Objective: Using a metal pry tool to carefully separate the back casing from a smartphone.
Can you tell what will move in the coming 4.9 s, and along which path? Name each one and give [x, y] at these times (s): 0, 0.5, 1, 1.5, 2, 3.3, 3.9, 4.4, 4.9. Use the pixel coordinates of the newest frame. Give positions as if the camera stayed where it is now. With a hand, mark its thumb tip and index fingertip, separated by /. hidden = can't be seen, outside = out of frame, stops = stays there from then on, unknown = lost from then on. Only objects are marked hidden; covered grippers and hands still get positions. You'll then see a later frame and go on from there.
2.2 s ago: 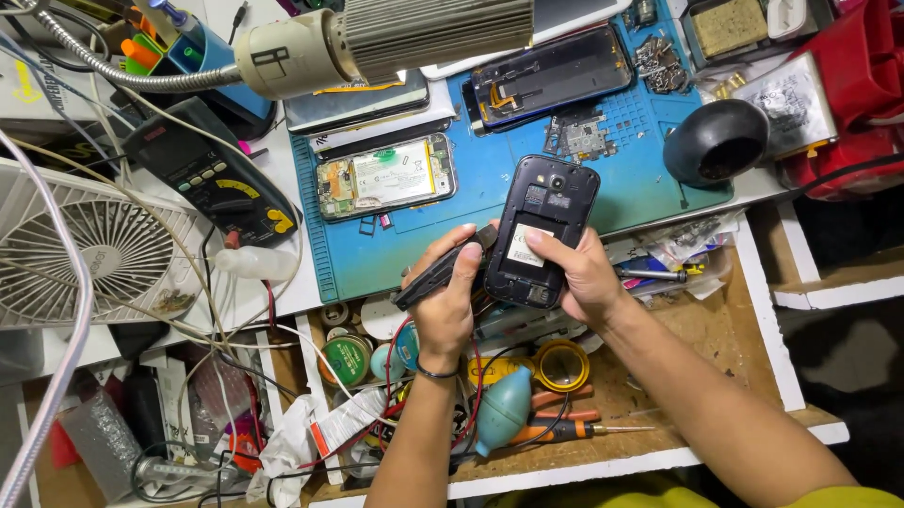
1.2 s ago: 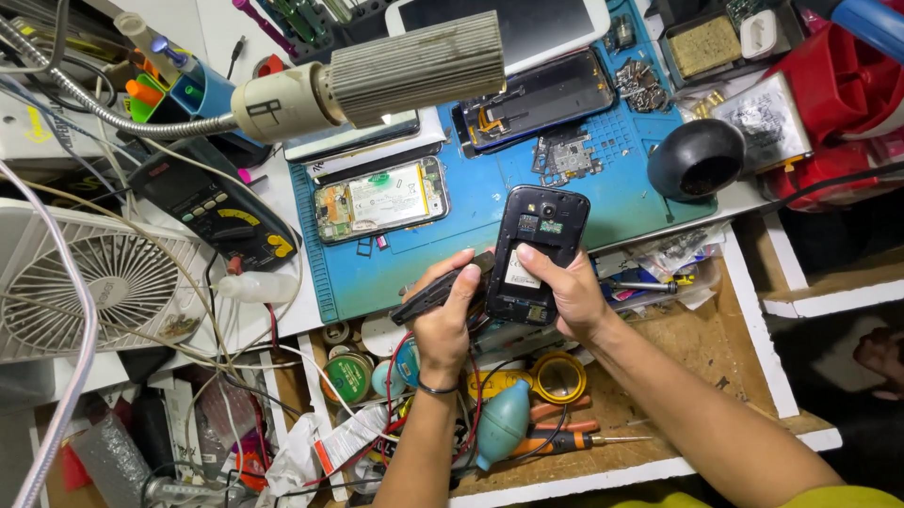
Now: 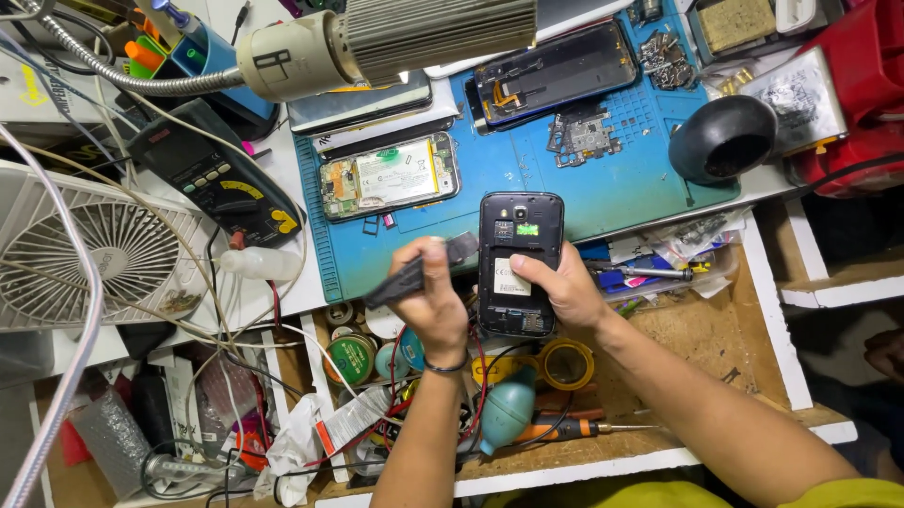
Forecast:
black smartphone with open back: [520, 264] [560, 209] [547, 224] [549, 231] [550, 240] [578, 196] [583, 191] [507, 290] [536, 241]
black-handled metal pry tool: [420, 272] [451, 268] [471, 275] [460, 252] [451, 256] [454, 278] [481, 257] [398, 272] [412, 270]
left hand: [429, 244]/[433, 236] [477, 248]/[477, 227] [496, 247]/[496, 227] [484, 238]/[482, 222] [481, 246]/[480, 230] [477, 254]/[479, 238] [509, 246]/[518, 267] [452, 242]/[425, 275] [413, 251]/[432, 233]
right hand: [510, 260]/[504, 237] [550, 218]/[539, 178] [532, 227]/[524, 195] [541, 254]/[532, 224] [546, 262]/[534, 228] [588, 195]/[563, 153] [630, 194]/[547, 170] [557, 231]/[476, 275] [523, 242]/[499, 205]

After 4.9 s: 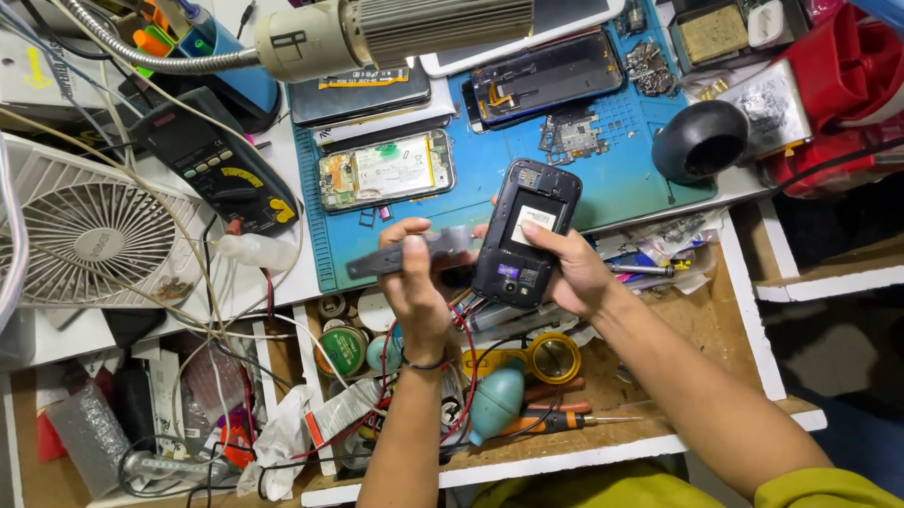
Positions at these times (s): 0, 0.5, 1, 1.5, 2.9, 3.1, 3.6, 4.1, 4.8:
black smartphone with open back: [527, 233] [528, 232] [524, 236] [523, 237] [549, 223] [547, 223] [545, 223] [540, 229] [540, 234]
black-handled metal pry tool: [408, 255] [450, 255] [454, 262] [475, 268] [468, 276] [475, 274] [468, 258] [446, 248] [444, 256]
left hand: [410, 236]/[429, 222] [469, 241]/[465, 219] [473, 244]/[470, 224] [494, 240]/[493, 222] [502, 243]/[499, 229] [501, 240]/[503, 231] [489, 234]/[490, 222] [475, 230]/[470, 215] [477, 236]/[474, 226]
right hand: [515, 232]/[493, 198] [519, 230]/[505, 205] [511, 233]/[502, 216] [509, 237]/[499, 221] [537, 215]/[516, 192] [533, 213]/[516, 193] [530, 211]/[523, 199] [530, 216]/[523, 205] [527, 220]/[523, 206]

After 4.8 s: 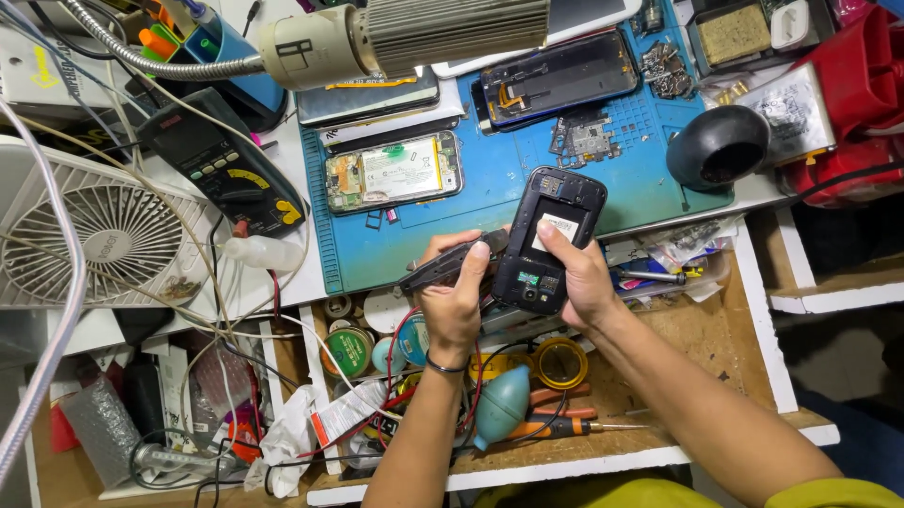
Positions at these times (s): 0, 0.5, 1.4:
left hand: [484, 243]/[481, 232] [482, 245]/[479, 234] [477, 262]/[473, 247]
right hand: [535, 226]/[531, 212] [536, 223]/[528, 211] [556, 218]/[522, 218]

